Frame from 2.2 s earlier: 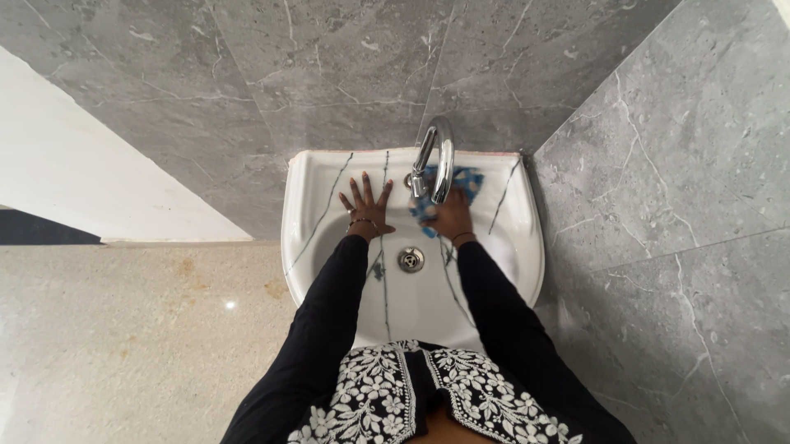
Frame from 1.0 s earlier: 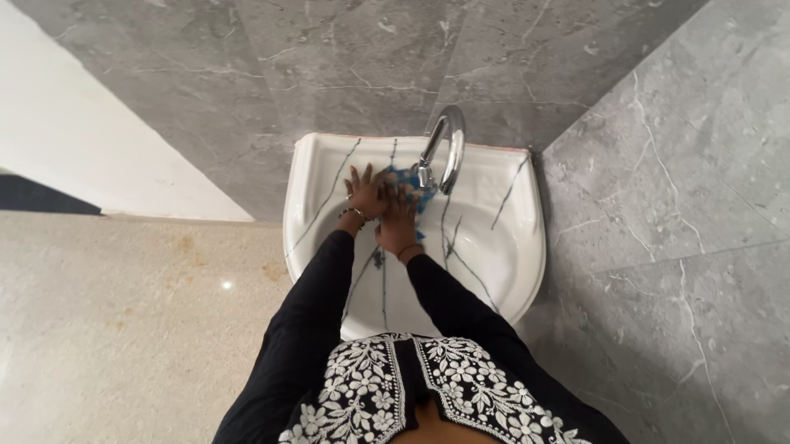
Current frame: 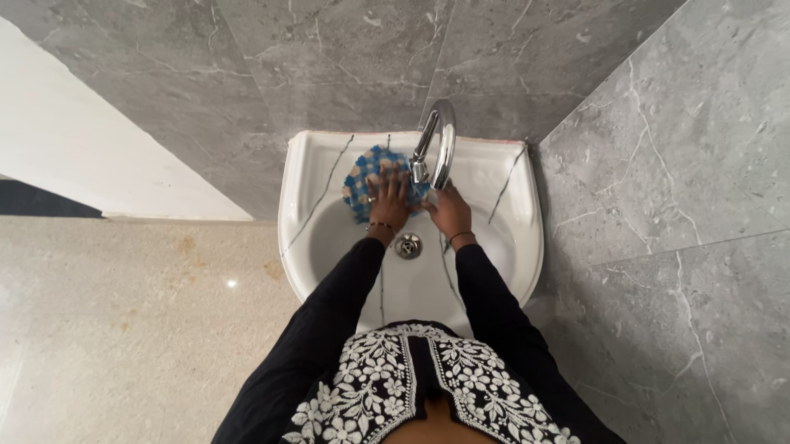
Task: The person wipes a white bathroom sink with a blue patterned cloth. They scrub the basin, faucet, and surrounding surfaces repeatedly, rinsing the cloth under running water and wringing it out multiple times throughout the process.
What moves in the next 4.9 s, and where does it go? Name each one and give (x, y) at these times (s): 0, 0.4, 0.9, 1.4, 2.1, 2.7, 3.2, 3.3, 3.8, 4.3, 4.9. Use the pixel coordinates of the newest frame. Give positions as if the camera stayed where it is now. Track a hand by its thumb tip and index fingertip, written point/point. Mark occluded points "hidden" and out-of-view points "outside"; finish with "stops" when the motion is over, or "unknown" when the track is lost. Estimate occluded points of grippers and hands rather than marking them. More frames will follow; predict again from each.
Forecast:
blue patterned cloth: (380, 184) (343, 186) (374, 178) (348, 185) (354, 177) (344, 195) (316, 203) (315, 198) (382, 184) (355, 183) (353, 186)
left hand: (421, 204)/(406, 170) (364, 206)/(345, 162) (403, 195)/(386, 156) (352, 204)/(345, 162) (381, 208)/(354, 153) (337, 213)/(339, 177) (350, 217)/(309, 178) (348, 200)/(305, 170) (411, 183)/(393, 157) (371, 200)/(360, 157) (370, 209)/(369, 168)
right hand: (422, 202)/(432, 182) (435, 212)/(439, 183) (423, 228)/(445, 177) (425, 228)/(447, 176) (424, 229)/(449, 177) (422, 234)/(443, 180) stops

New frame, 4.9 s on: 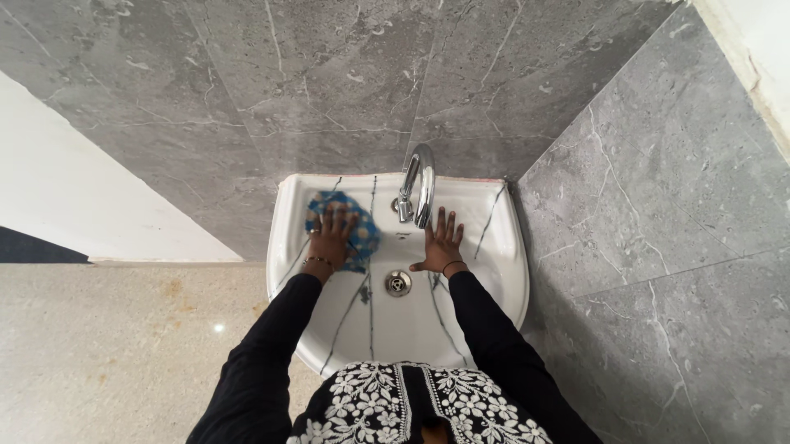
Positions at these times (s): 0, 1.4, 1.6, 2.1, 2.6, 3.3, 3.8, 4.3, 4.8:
blue patterned cloth: (342, 227) (345, 227) (347, 223) (343, 223) (377, 225) (364, 225) (362, 229) (398, 230) (418, 235)
left hand: (359, 248)/(357, 209) (367, 256)/(347, 206) (379, 251)/(354, 201) (363, 257)/(342, 201) (401, 258)/(394, 209) (373, 252)/(364, 203) (374, 248)/(365, 208) (413, 265)/(394, 222) (424, 271)/(415, 233)
right hand: (411, 271)/(428, 217) (412, 272)/(431, 218) (412, 272)/(431, 220) (413, 268)/(431, 216) (411, 264)/(429, 217) (368, 260)/(367, 207) (374, 247)/(371, 207) (410, 259)/(400, 224) (421, 243)/(425, 218)

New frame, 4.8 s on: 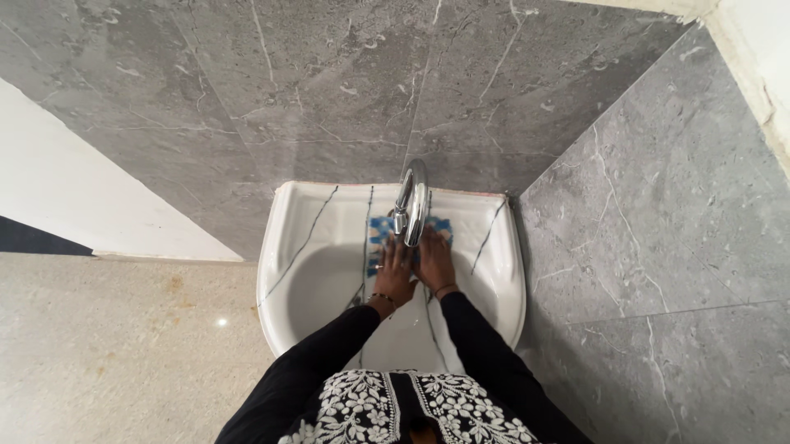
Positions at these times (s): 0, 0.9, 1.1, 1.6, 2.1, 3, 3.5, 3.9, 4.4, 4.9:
blue patterned cloth: (411, 244) (461, 249) (452, 240) (379, 238) (341, 233) (445, 250) (393, 245) (336, 245) (441, 253) (451, 239)
left hand: (416, 281)/(409, 242) (451, 268)/(464, 233) (441, 264)/(445, 230) (363, 260)/(381, 234) (337, 254)/(330, 217) (424, 282)/(441, 239) (375, 279)/(383, 235) (332, 277)/(328, 230) (432, 283)/(442, 239) (442, 279)/(454, 225)
right hand: (414, 252)/(419, 227) (450, 266)/(474, 221) (437, 261)/(456, 217) (393, 253)/(396, 226) (339, 251)/(340, 216) (460, 259)/(451, 234) (403, 262)/(401, 231) (355, 266)/(338, 232) (446, 272)/(455, 237) (439, 258)/(458, 212)

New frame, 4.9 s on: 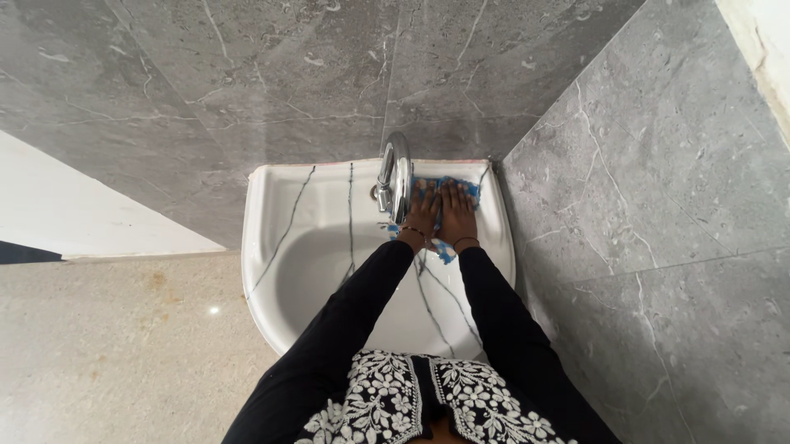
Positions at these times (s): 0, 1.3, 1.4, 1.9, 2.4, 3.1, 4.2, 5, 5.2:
blue patterned cloth: (438, 212) (422, 205) (420, 213) (446, 210) (440, 207) (407, 266) (394, 185) (391, 169) (388, 192)
left hand: (432, 253)/(440, 197) (431, 250)/(424, 195) (421, 264)/(422, 209) (453, 245)/(457, 193) (444, 227)/(443, 184) (385, 262)/(391, 252) (401, 219)/(401, 194) (386, 165)/(381, 145) (377, 184)/(376, 165)
right hand: (427, 232)/(444, 184) (422, 226)/(431, 190) (426, 236)/(432, 199) (443, 233)/(463, 194) (438, 220)/(453, 182) (417, 262)/(405, 244) (413, 214)/(408, 193) (393, 166)/(387, 156) (392, 180)/(385, 174)

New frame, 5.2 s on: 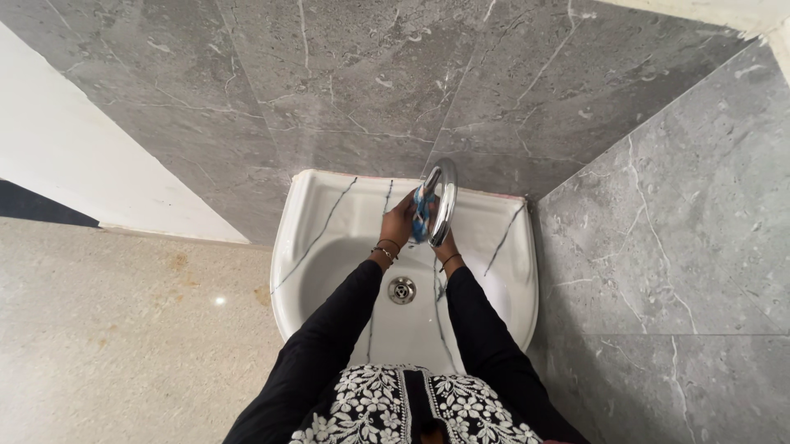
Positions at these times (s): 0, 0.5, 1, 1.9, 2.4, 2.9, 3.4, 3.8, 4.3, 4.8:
blue patterned cloth: (423, 215) (431, 191) (438, 206) (440, 185) (421, 221) (434, 185) (439, 206) (436, 229) (442, 183) (422, 227)
left hand: (415, 205)/(416, 187) (425, 180)/(429, 160) (421, 216)/(434, 208) (428, 181)/(431, 162) (410, 208)/(412, 197) (424, 180)/(423, 167) (423, 208)/(431, 203) (420, 232)/(430, 229) (426, 178)/(434, 162) (406, 207)/(411, 198)
right hand: (431, 204)/(424, 197) (438, 189)/(434, 174) (452, 219)/(451, 210) (447, 183)/(448, 165) (428, 211)/(432, 202) (440, 191)/(438, 174) (455, 215)/(452, 212) (450, 242)/(446, 239) (451, 188)/(455, 169) (435, 211)/(431, 212)

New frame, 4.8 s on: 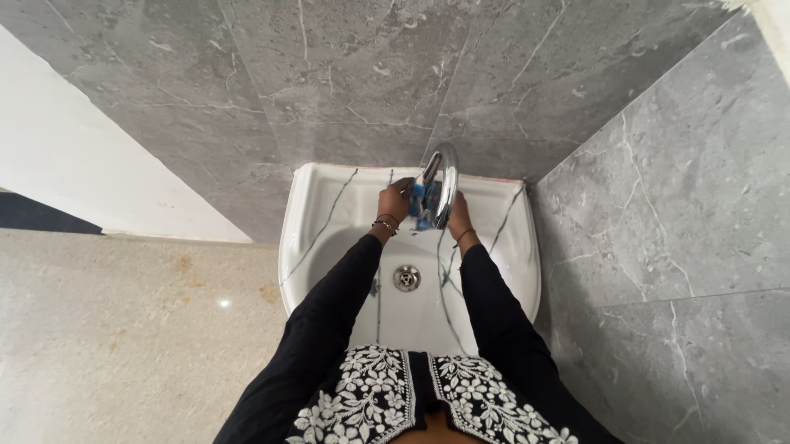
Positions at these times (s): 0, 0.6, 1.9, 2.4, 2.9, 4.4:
blue patterned cloth: (426, 203) (446, 182) (447, 163) (443, 149) (426, 198) (435, 210)
left hand: (409, 186)/(413, 175) (424, 187)/(437, 181) (435, 161)/(444, 140) (431, 141)/(435, 133) (407, 188)/(414, 179) (423, 215)/(427, 209)
right hand: (438, 187)/(434, 189) (456, 196)/(455, 189) (456, 158)/(452, 138) (466, 136)/(442, 128) (429, 195)/(429, 189) (454, 227)/(442, 221)

